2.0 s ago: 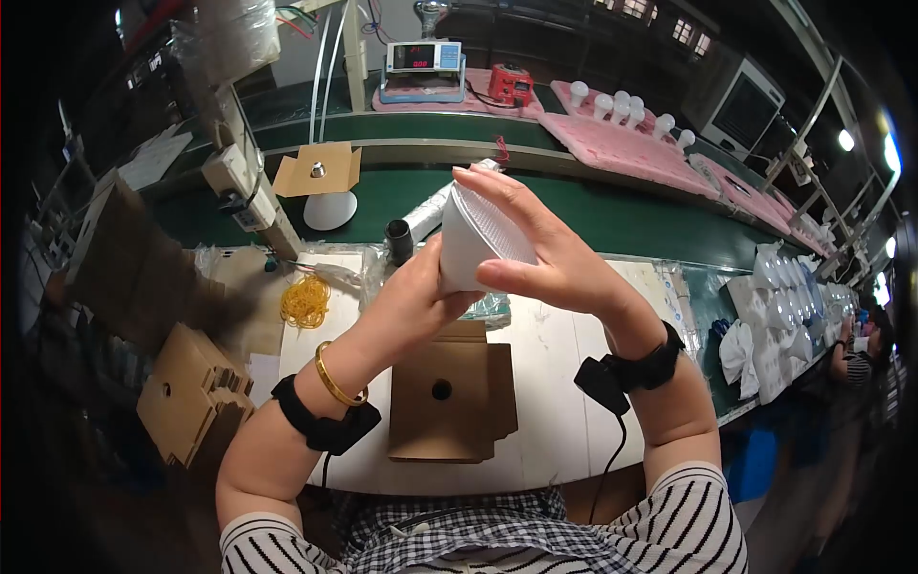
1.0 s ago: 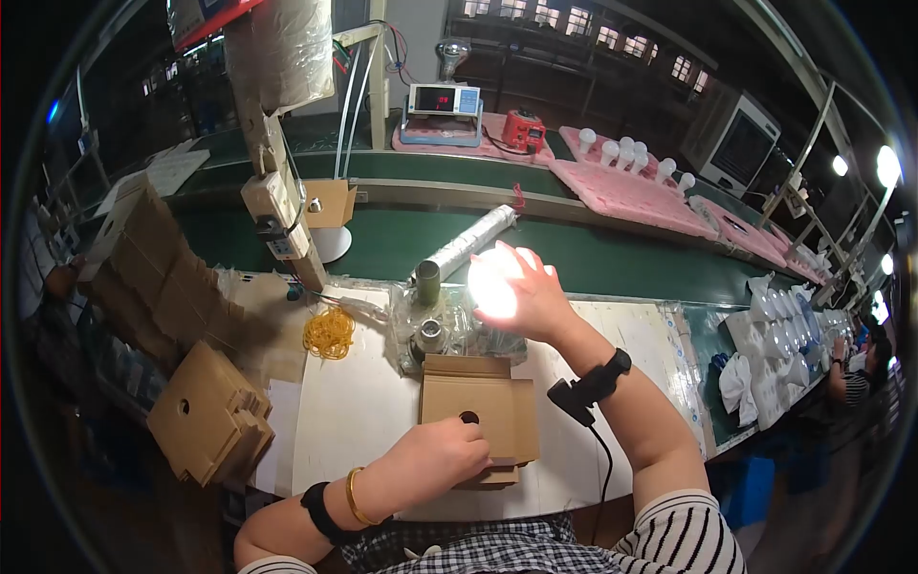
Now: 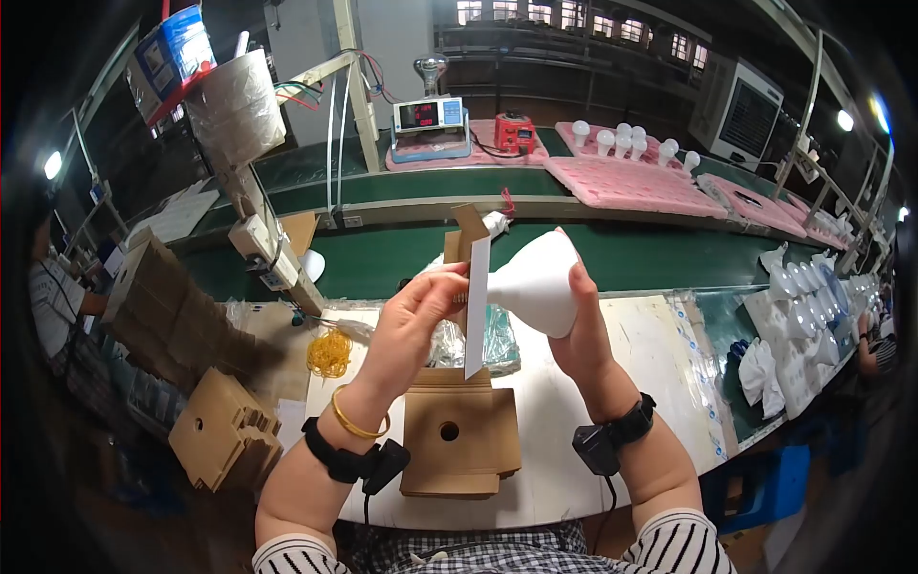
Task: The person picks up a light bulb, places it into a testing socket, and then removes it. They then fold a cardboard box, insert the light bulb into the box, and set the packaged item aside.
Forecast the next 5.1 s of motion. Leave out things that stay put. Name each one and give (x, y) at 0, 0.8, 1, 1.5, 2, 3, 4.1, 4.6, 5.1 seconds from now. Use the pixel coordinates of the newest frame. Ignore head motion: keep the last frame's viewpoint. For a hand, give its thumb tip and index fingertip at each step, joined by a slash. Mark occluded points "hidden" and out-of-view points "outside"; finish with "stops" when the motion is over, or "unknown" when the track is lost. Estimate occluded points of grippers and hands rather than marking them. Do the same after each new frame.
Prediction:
white reflector light bulb: (534, 283) (375, 275) (329, 262) stops
brown cardboard insert with hole: (470, 290) (361, 235) (314, 233) stops
left hand: (457, 290)/(470, 283) (370, 233)/(371, 225) (361, 238)/(361, 229) (350, 439)/(349, 446) (352, 437)/(351, 446) (349, 436)/(347, 442) stops
right hand: (577, 268)/(552, 238) (556, 325)/(568, 299) (558, 323)/(570, 298) (558, 328)/(569, 305) (563, 330)/(571, 312) stops

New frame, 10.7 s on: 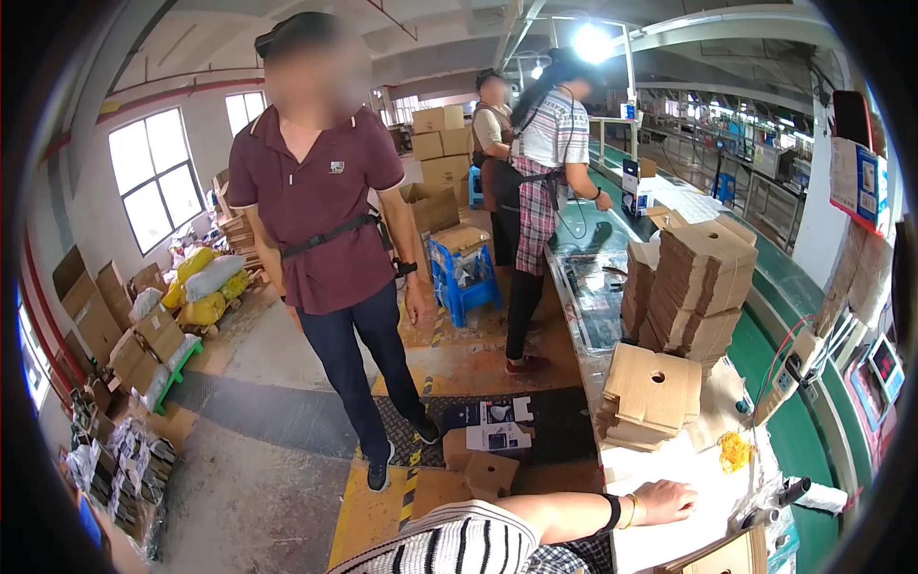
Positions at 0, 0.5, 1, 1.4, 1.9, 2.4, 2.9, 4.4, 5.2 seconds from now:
white reflector light bulb: hidden hidden hidden hidden hidden (812, 494) (820, 536) (806, 527) hidden
brown cardboard insert with hole: (729, 560) (729, 560) (729, 560) (729, 560) (729, 560) (729, 560) (729, 560) outside (810, 504)

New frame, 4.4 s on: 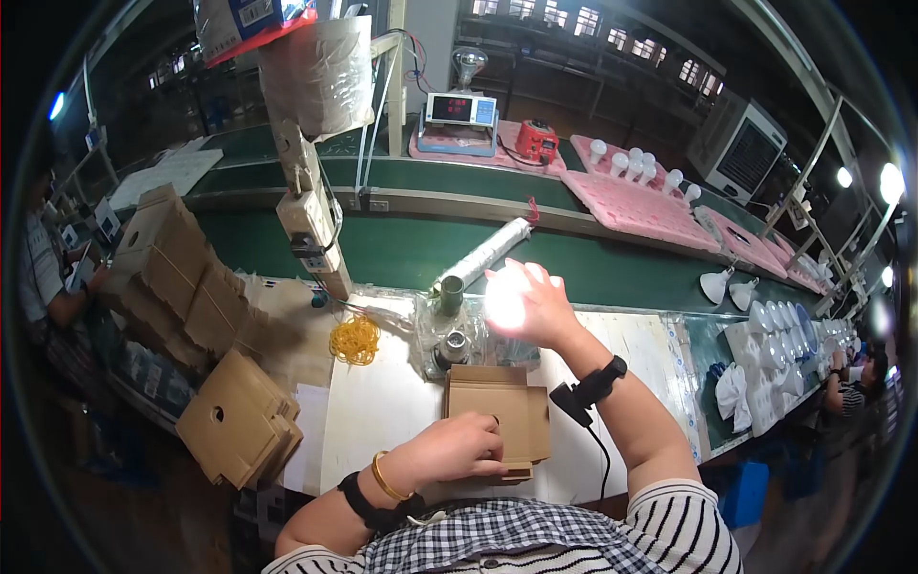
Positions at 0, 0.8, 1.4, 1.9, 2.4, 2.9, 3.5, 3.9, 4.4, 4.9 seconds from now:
white reflector light bulb: (506, 301) (568, 289) (583, 295) (414, 270) (360, 256) stops
brown cardboard insert with hole: (491, 419) (469, 343) (527, 271) (406, 229) (365, 220) stops
white reflector light bulb: (716, 284) (716, 284) (716, 284) (716, 284) (716, 284) (716, 284) (683, 263) (593, 252) (540, 315) (514, 304)
left hand: (501, 470)/(492, 459) (457, 381)/(445, 378) (514, 292)/(522, 276) (412, 227)/(414, 226) (388, 312)/(385, 311) (406, 365)/(408, 376) (392, 361)/(392, 372) (500, 337)/(490, 305) (514, 346)/(507, 301) (508, 485)/(500, 461)
right hand: (492, 326)/(490, 275) (575, 291)/(583, 244) (630, 281)/(601, 244) (584, 346)/(590, 324) (581, 343)/(591, 325) (630, 312)/(634, 298) (676, 262)/(677, 261) (608, 293)/(597, 276) (526, 344)/(519, 259) (500, 332)/(496, 280)

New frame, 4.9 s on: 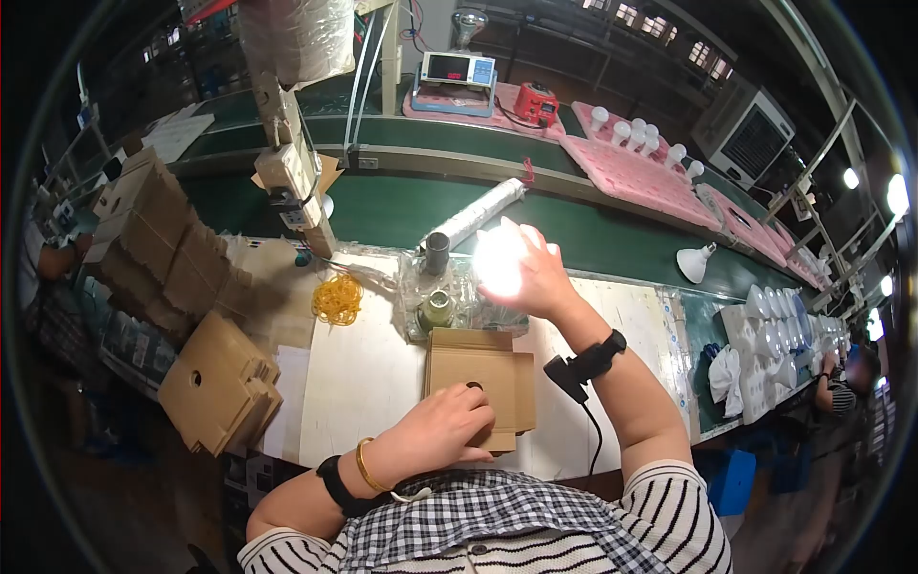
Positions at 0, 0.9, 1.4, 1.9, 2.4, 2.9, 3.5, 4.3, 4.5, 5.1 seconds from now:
white reflector light bulb: (499, 263) (567, 260) (644, 245) (395, 207) (235, 218) stops
brown cardboard insert with hole: (475, 387) (485, 319) (529, 251) (389, 169) (220, 185) stops
white reflector light bulb: (694, 261) (694, 261) (694, 261) (674, 251) (593, 194) (524, 280) (503, 258) (501, 256) (502, 257) (556, 279)
brown cardboard insert with hole: hidden (473, 392) (473, 392) (473, 392) (473, 392) (473, 392) (475, 385) (475, 384) (477, 386) (472, 270)
left hand: (488, 458)/(480, 432) (470, 358)/(460, 355) (513, 248)/(519, 237) (386, 177)/(390, 170) (517, 256)/(517, 233) (499, 322)/(495, 278) (488, 456)/(482, 429) (489, 436)/(481, 424) (488, 435)/(482, 422) (464, 286)/(476, 274)
right hand: (486, 293)/(483, 238) (534, 269)/(547, 221) (619, 244)/(599, 213) (677, 240)/(685, 225) (627, 231)/(618, 218) (505, 320)/(497, 225) (493, 292)/(485, 237) (485, 290)/(478, 234) (486, 289)/(480, 236) (599, 259)/(578, 215)

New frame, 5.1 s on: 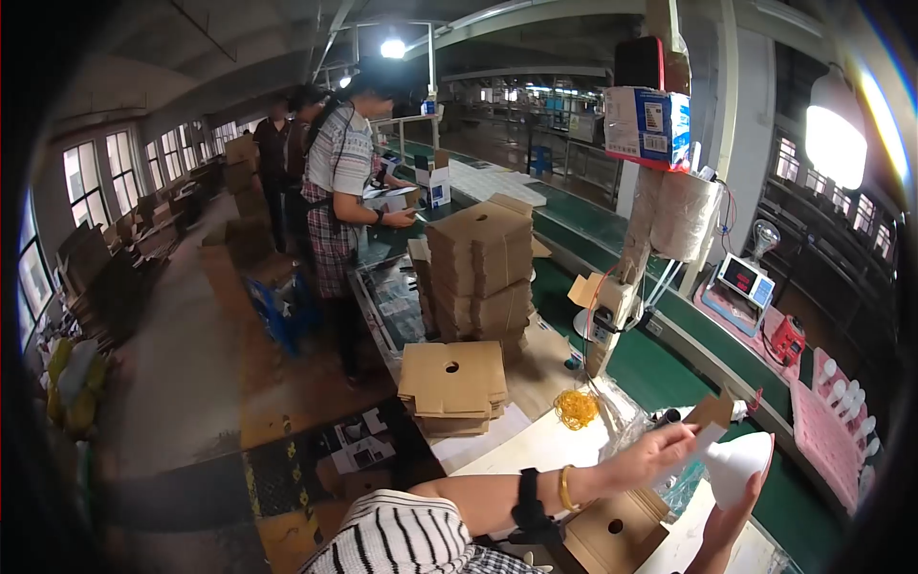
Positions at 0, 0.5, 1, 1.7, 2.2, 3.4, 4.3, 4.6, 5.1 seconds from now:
white reflector light bulb: (736, 465) (704, 374) (626, 360) stops
brown cardboard insert with hole: (706, 428) (696, 339) (646, 334) stops
left hand: (686, 443)/(693, 443) (691, 351)/(695, 349) (669, 361)/(678, 347) (514, 493)/(500, 494) stops
right hand: (763, 475)/(768, 442) (735, 499)/(746, 489) (725, 515)/(739, 505) (723, 512)/(737, 503) (724, 518)/(740, 509) (722, 518)/(735, 510) (725, 517)/(739, 509) (728, 519)/(741, 511) (726, 515)/(739, 503)

